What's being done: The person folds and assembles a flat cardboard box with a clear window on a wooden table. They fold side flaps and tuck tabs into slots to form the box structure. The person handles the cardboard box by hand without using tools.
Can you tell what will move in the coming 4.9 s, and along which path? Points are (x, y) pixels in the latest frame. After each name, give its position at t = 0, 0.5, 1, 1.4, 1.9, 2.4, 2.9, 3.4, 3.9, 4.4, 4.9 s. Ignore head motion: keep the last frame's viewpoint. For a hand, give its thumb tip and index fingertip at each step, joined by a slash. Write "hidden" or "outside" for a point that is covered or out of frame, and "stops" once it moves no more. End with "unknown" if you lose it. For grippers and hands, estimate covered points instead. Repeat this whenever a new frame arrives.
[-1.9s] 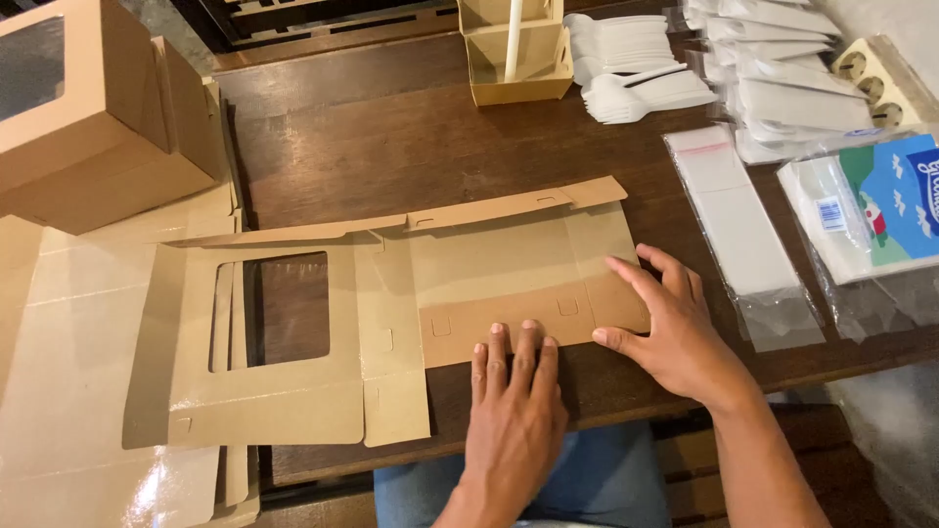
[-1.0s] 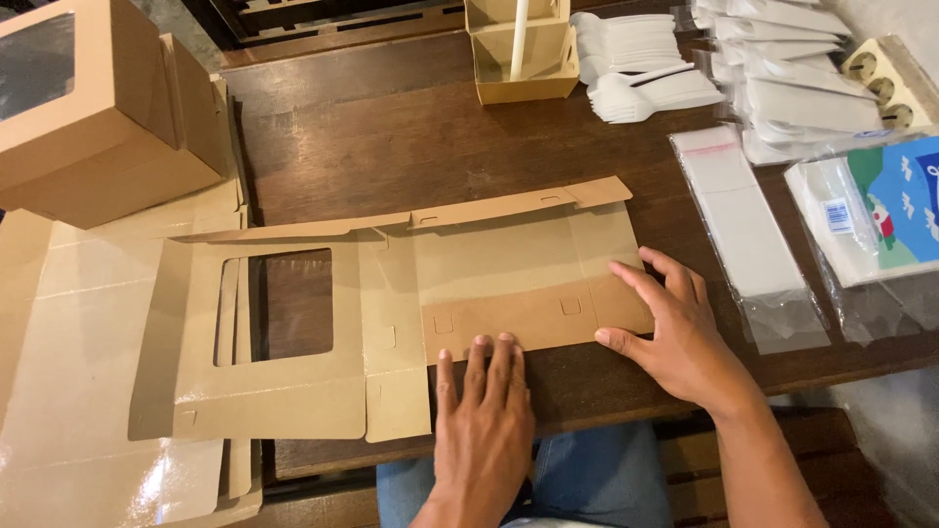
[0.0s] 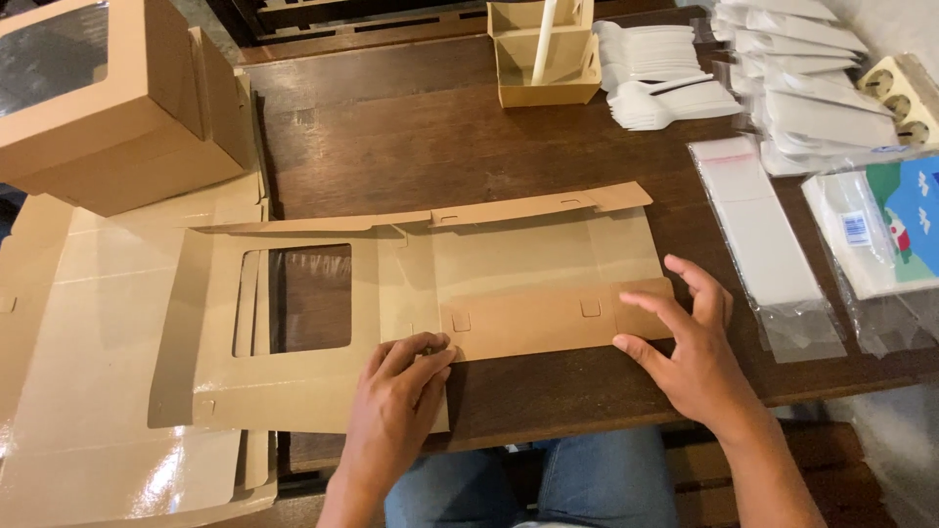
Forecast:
flat brown cardboard box blank with window: (436, 295) (472, 288) stops
left hand: (443, 368)/(456, 352) (488, 364)/(499, 342) (475, 360)/(498, 341) (473, 359)/(494, 340) (482, 368)/(496, 334) (472, 363)/(495, 332) (465, 365)/(493, 330) (488, 364)/(495, 333) (487, 363)/(496, 334) (486, 364)/(495, 333) (468, 368)/(492, 332)
right hand: (620, 342)/(624, 303) (650, 329)/(649, 309) (582, 358)/(577, 333) (516, 373)/(505, 348) (495, 391)/(474, 361) (498, 398)/(487, 357) (565, 374)/(553, 338) (629, 357)/(620, 326) (662, 350)/(660, 327) (645, 346)/(650, 323) (561, 367)/(562, 347)

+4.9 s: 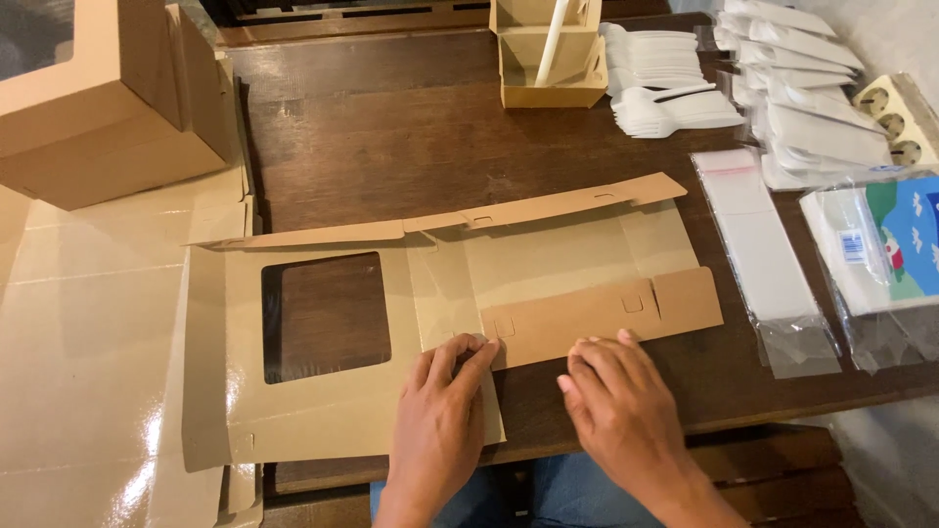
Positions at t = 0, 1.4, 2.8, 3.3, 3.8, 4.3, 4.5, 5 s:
right hand: (563, 382)/(564, 361) (481, 404)/(470, 373) (573, 383)/(561, 352) (657, 361)/(654, 333) (614, 372)/(613, 347) (537, 389)/(539, 362) (504, 397)/(507, 372) (482, 403)/(477, 384)

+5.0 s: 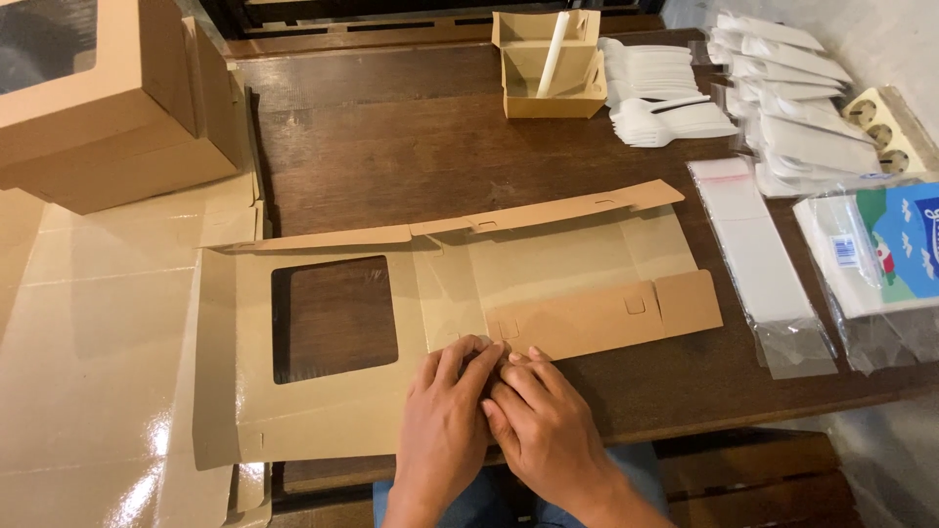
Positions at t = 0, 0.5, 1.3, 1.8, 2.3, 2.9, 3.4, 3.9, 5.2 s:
right hand: (490, 399)/(484, 382) (489, 409)/(475, 382) (503, 407)/(497, 369) (554, 395)/(551, 358) (626, 376)/(627, 342) (649, 370)/(651, 330) (536, 395)/(540, 360) (481, 408)/(473, 373) (614, 363)/(634, 301)

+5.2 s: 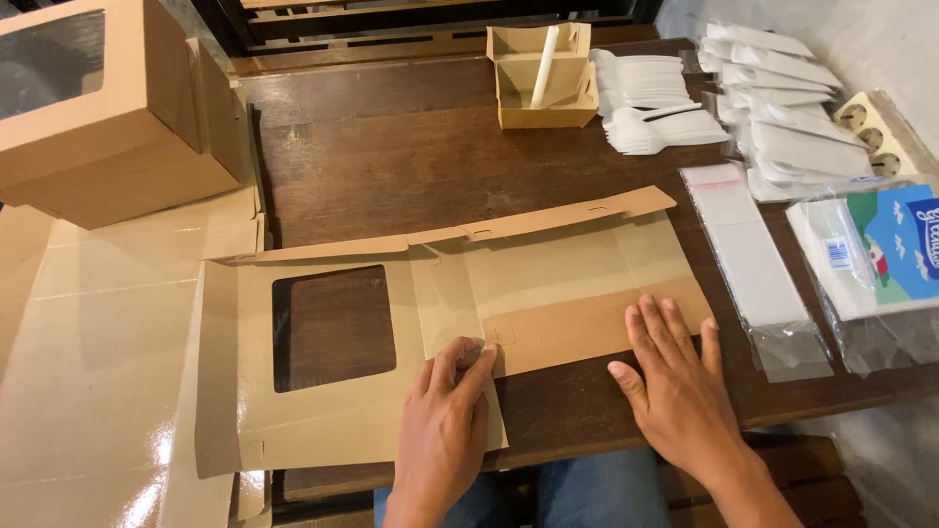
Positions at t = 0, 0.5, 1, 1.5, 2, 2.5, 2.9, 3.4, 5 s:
flat brown cardboard box blank with window: (477, 307) (475, 307) (477, 309) (474, 308) (476, 307) (473, 309) (478, 310) (474, 310) (586, 305)
left hand: (471, 391)/(492, 352) (480, 394)/(490, 347) (471, 395)/(492, 349) (469, 395)/(492, 349) (474, 394)/(490, 347) (471, 394)/(490, 348) (520, 431)/(494, 372) (478, 455)/(462, 396) (564, 383)/(557, 379)
right hand: (608, 368)/(628, 306) (480, 412)/(497, 333) (521, 384)/(540, 308) (588, 385)/(628, 306) (505, 450)/(528, 356) (536, 428)/(533, 366) (605, 400)/(602, 354) (610, 397)/(609, 352) unknown

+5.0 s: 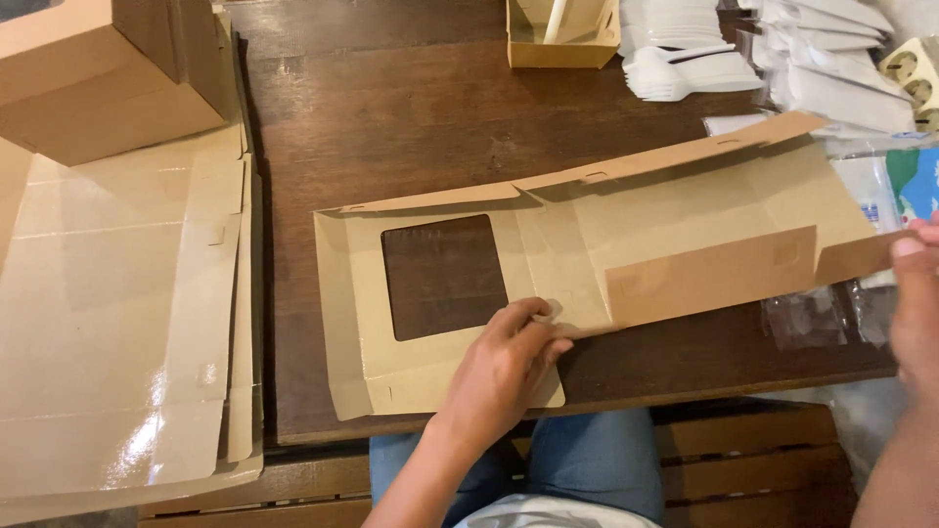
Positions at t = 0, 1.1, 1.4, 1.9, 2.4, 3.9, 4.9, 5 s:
left hand: (561, 340)/(554, 336) (554, 327)/(562, 318) (556, 329)/(560, 321) (545, 325)/(558, 314) (537, 336)/(557, 311) (530, 331)/(556, 311) (535, 330)/(557, 311) (537, 330)/(557, 311)

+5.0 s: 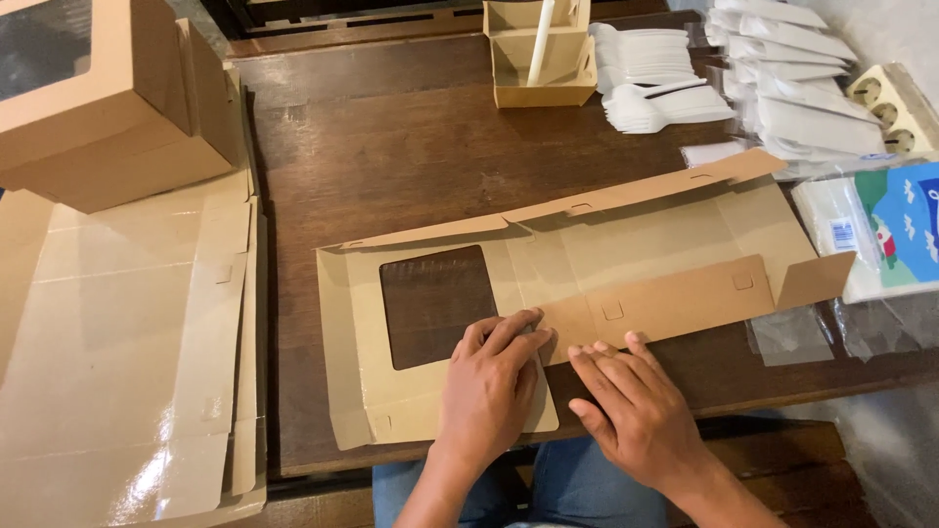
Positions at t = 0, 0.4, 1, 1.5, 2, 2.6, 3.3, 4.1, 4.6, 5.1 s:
right hand: (573, 403)/(573, 353) (592, 391)/(598, 353) (541, 401)/(562, 369) (527, 407)/(531, 372) (528, 418)/(536, 356) (578, 404)/(590, 348) (555, 412)/(579, 361) (529, 403)/(526, 370) (529, 411)/(533, 361) (565, 403)/(576, 351)

